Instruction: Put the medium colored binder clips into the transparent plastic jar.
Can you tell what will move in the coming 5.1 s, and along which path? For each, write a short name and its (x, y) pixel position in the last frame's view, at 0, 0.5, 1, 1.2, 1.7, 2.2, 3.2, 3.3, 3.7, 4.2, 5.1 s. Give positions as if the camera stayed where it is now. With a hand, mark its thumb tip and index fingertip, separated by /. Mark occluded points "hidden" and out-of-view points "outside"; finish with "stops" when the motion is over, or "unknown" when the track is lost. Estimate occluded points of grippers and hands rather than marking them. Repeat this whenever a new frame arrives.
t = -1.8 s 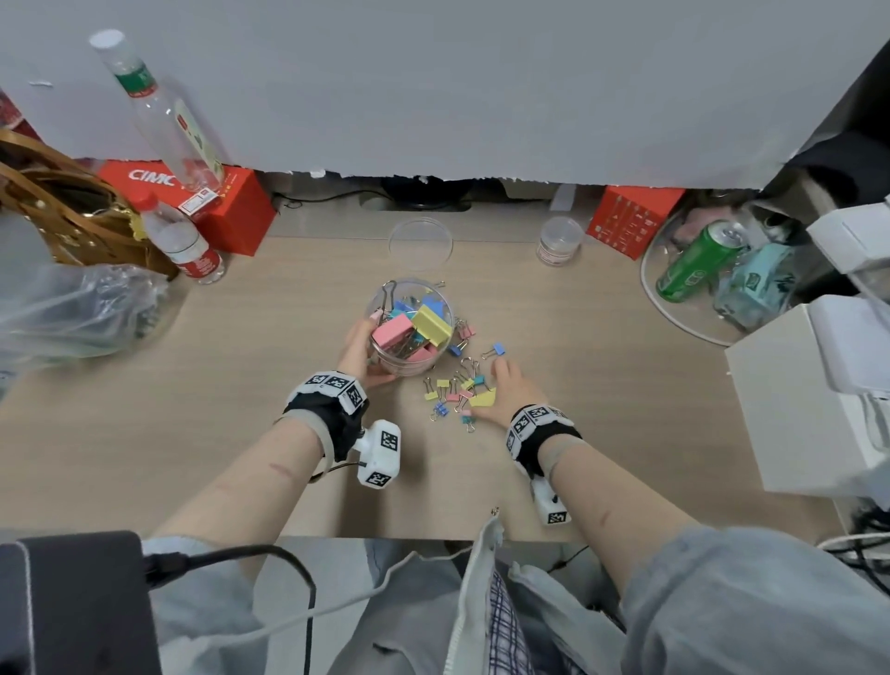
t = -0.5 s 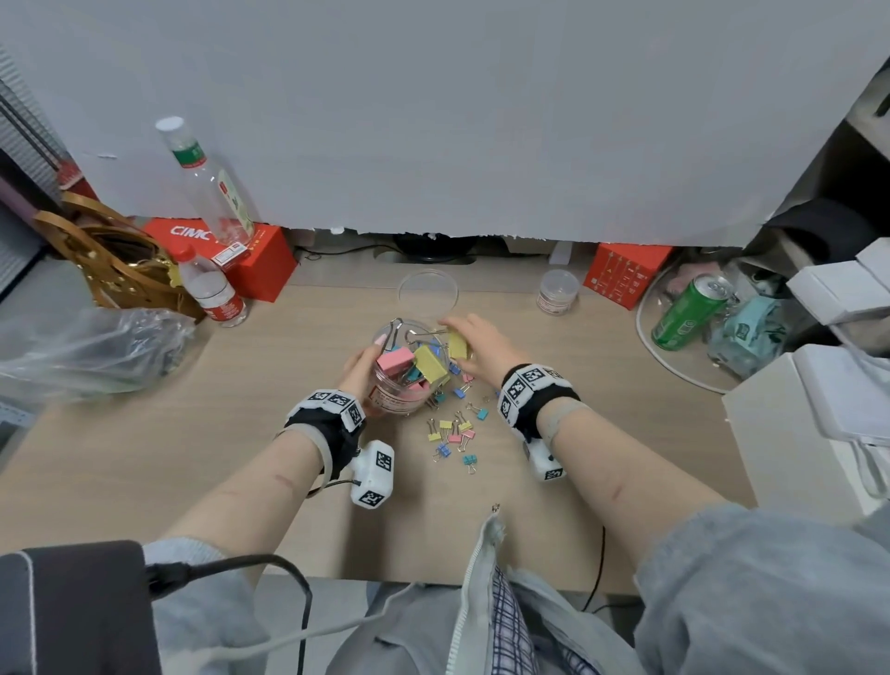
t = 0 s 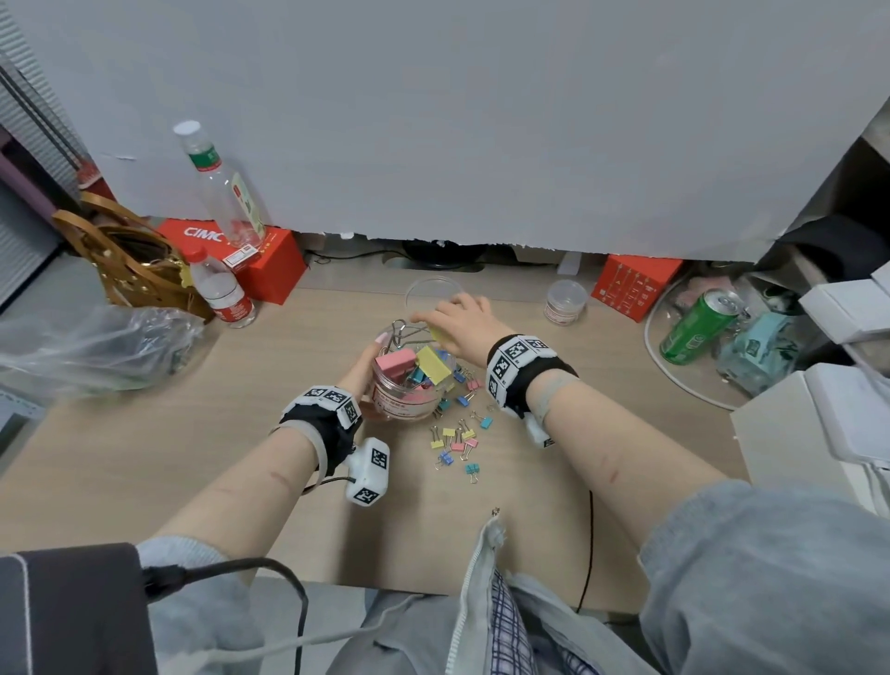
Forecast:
large transparent plastic jar: (412, 376) (402, 369) (417, 366) (425, 372) (438, 375) (435, 375) (435, 379) (433, 378) (429, 370) (428, 370) (361, 295)
medium yellow binder clip: (439, 337) (438, 283) (435, 342) (449, 352) (460, 362) (454, 361) (454, 363) (459, 371) (448, 353) (438, 343) (379, 287)
left hand: (391, 329)/(400, 355) (375, 330)/(390, 359) (393, 321)/(404, 352) (405, 324)/(408, 348) (421, 323)/(421, 351) (412, 323)/(416, 345) (412, 332)/(418, 339) (416, 332)/(422, 345) (410, 313)/(414, 341) (403, 324)/(404, 353) (340, 279)/(345, 291)
right hand: (436, 338)/(412, 310) (438, 286)/(423, 256) (415, 303)/(406, 288) (436, 298)/(428, 285) (435, 319)/(425, 315) (438, 328)/(426, 319) (448, 327)/(446, 330) (457, 340)/(453, 344) (440, 298)/(434, 291) (414, 348)/(415, 307) (408, 310)/(438, 276)

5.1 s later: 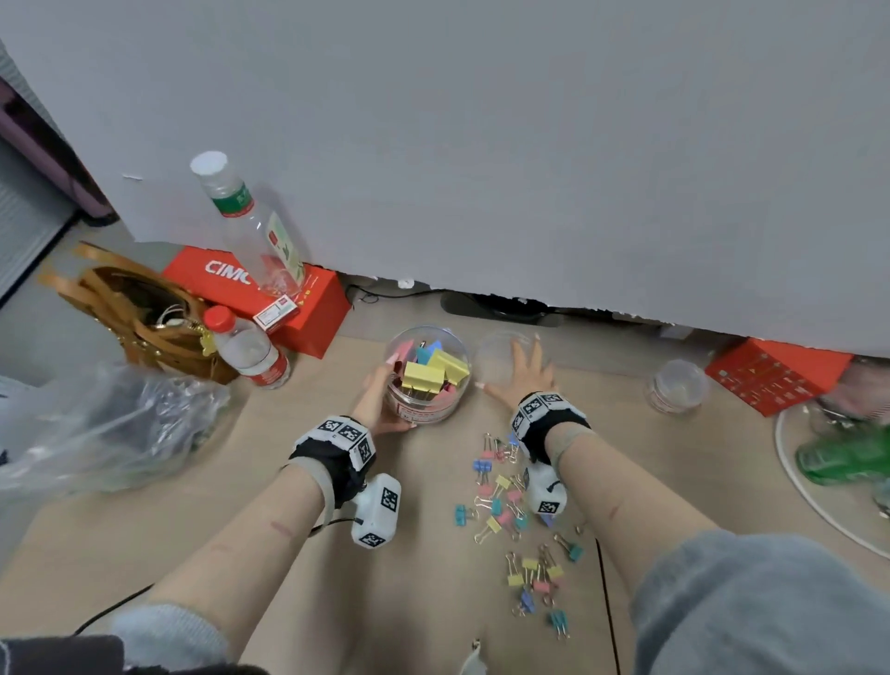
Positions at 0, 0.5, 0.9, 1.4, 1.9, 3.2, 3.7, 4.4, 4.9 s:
large transparent plastic jar: (426, 377) (426, 368) (421, 373) (463, 410) (522, 452) (581, 452) (531, 429) (473, 380) (464, 370)
large clear round lid: (502, 359) (502, 359) (501, 353) (493, 365) (613, 366) (588, 417) (553, 404) (504, 357) (494, 358)
medium yellow binder clip: (449, 367) (445, 360) (440, 363) (484, 388) (560, 440) (613, 443) (576, 412) hidden hidden
left hand: (401, 359)/(405, 368) (394, 354)/(405, 352) (390, 354)/(404, 362) (439, 376)/(468, 402) (506, 418)/(524, 448) (556, 421)/(562, 427) (467, 400)/(534, 414) (441, 334)/(501, 346) (432, 324)/(490, 348)
right hand: (477, 385)/(514, 338) (459, 388)/(492, 324) (466, 350)/(499, 312) (498, 382)/(508, 322) (646, 352)/(664, 338) (622, 422)/(588, 421) (593, 399)/(542, 418) (463, 361)/(497, 280) (446, 318)/(476, 271)

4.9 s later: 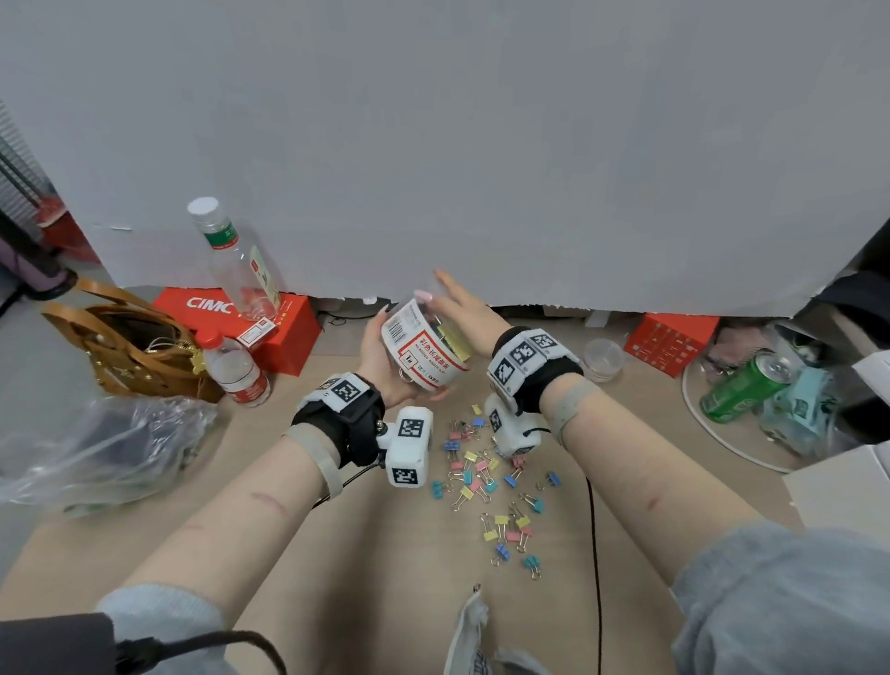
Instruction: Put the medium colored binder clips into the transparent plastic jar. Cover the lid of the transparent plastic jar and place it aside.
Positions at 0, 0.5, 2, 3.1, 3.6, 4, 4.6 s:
large transparent plastic jar: (426, 347) (417, 343) (385, 360) (400, 357) (409, 349) stops
large clear round lid: (446, 327) (435, 315) (394, 330) (401, 342) (407, 337) stops
left hand: (396, 310)/(443, 324) (381, 309)/(432, 323) (363, 330)/(404, 354) (367, 331)/(387, 352) (363, 351)/(378, 357) (367, 384)/(378, 385) (450, 390)/(462, 383)
right hand: (406, 292)/(425, 268) (392, 322)/(421, 276) (374, 346)/(400, 298) (378, 339)/(406, 310) (434, 340)/(452, 331) (543, 367)/(566, 352) (586, 370)/(603, 334)

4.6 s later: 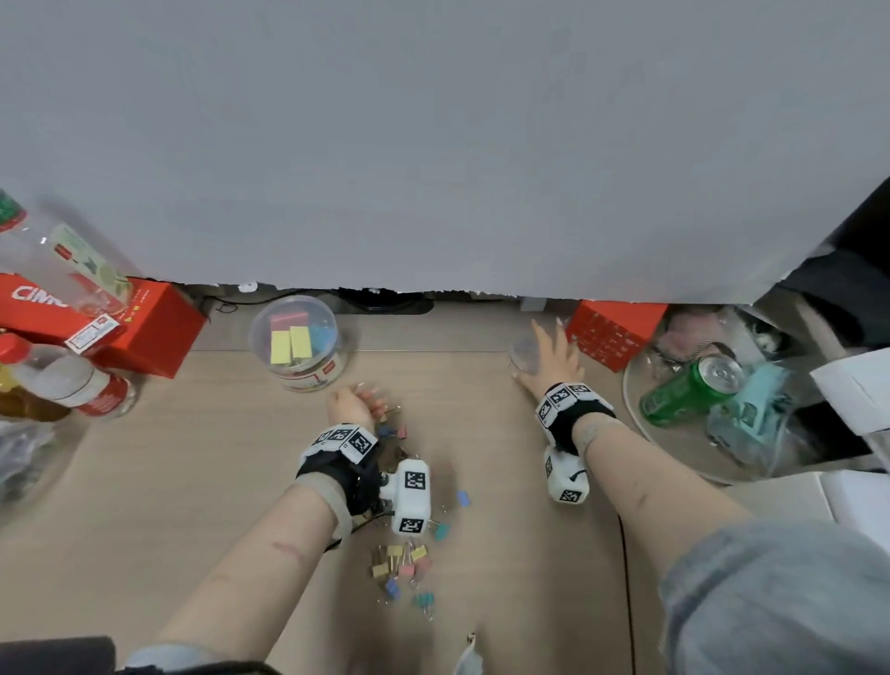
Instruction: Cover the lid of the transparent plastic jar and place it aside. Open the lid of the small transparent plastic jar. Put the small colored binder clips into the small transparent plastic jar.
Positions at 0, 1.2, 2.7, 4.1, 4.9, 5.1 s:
small transparent plastic jar: (530, 355) (469, 407) (477, 410) stops
small clear round lid: (531, 349) (469, 390) (533, 405) stops
bunch of small colored binder clips: (405, 536) (405, 536) (405, 536) (386, 456) (386, 452) (398, 436)
left hand: (349, 394)/(362, 386) (445, 380)/(486, 411) (348, 436)/(348, 422) (377, 479)/(376, 415) (371, 469)/(376, 454) (388, 456)/(392, 443)
right hand: (512, 368)/(534, 323) (500, 371)/(488, 350) (422, 501)/(420, 454) (377, 471)/(403, 431) (384, 468)/(392, 456) (394, 455)/(399, 448)

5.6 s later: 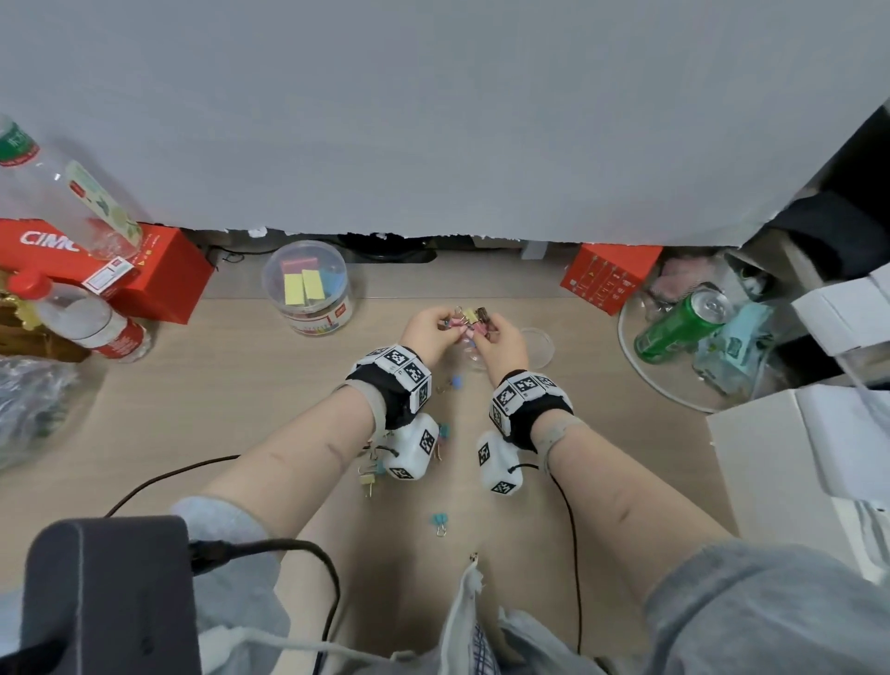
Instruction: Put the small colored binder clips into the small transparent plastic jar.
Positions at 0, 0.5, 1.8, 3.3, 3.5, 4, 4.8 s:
bunch of small colored binder clips: (466, 323) (490, 332) (402, 431) (402, 431) (402, 431) (412, 408) (412, 399)
left hand: (460, 331)/(464, 327) (486, 346)/(485, 329) (366, 377)/(381, 340) (361, 493)/(359, 403) (369, 500)/(354, 402) (406, 460)/(396, 386) (404, 418)/(403, 391)
right hand: (471, 335)/(471, 330) (499, 340)/(492, 327) (421, 364)/(424, 316) (404, 533)/(440, 445) (404, 532)/(443, 448) (402, 433)/(437, 402) (407, 411)/(426, 397)

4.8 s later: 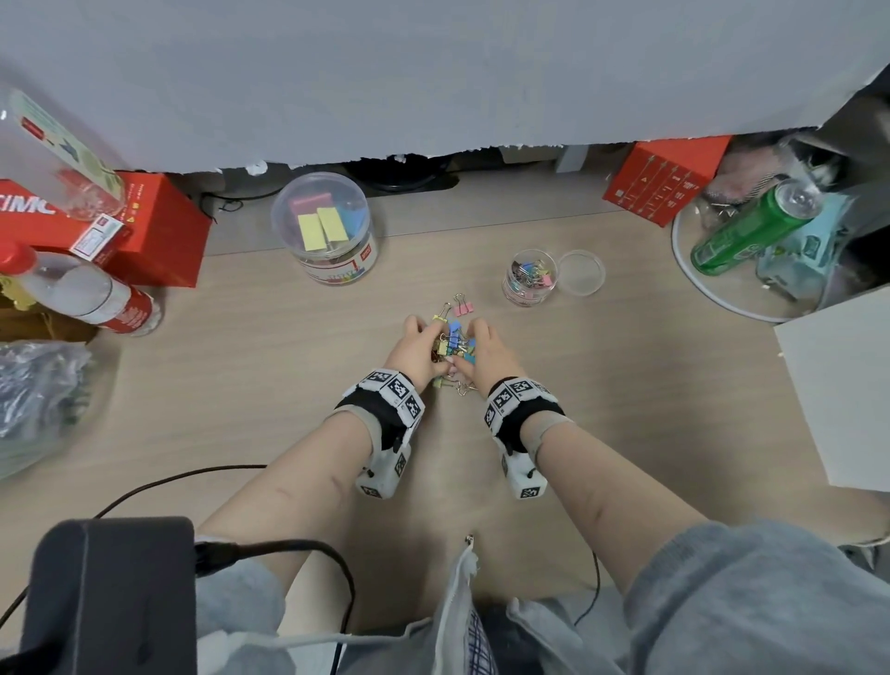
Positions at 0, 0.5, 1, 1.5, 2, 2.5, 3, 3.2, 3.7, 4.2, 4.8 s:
bunch of small colored binder clips: (453, 342) (451, 336) (480, 317) (516, 282) (516, 264) (515, 276) (465, 359) (465, 359) (465, 359) (466, 353) (459, 330)
small teal binder clip: hidden hidden hidden hidden hidden hidden hidden (476, 407) (476, 411) (412, 412) (404, 376)
left hand: (451, 363)/(445, 335) (454, 354)/(450, 327) (488, 330)/(484, 306) (529, 298)/(524, 277) (531, 279)/(525, 251) (516, 274)/(516, 255) (489, 277)/(496, 273) (448, 296)/(459, 289) (479, 410)/(449, 333) (425, 429)/(421, 365) (406, 386)/(413, 372)
right hand: (452, 356)/(470, 339) (463, 345)/(470, 345) (498, 322)/(504, 325) (543, 279)/(546, 284) (544, 251)/(546, 255) (551, 240)/(539, 254) (556, 252)/(549, 243) (558, 274)/(578, 244) (505, 336)/(523, 317) (439, 408)/(482, 332) (440, 344)/(455, 306)

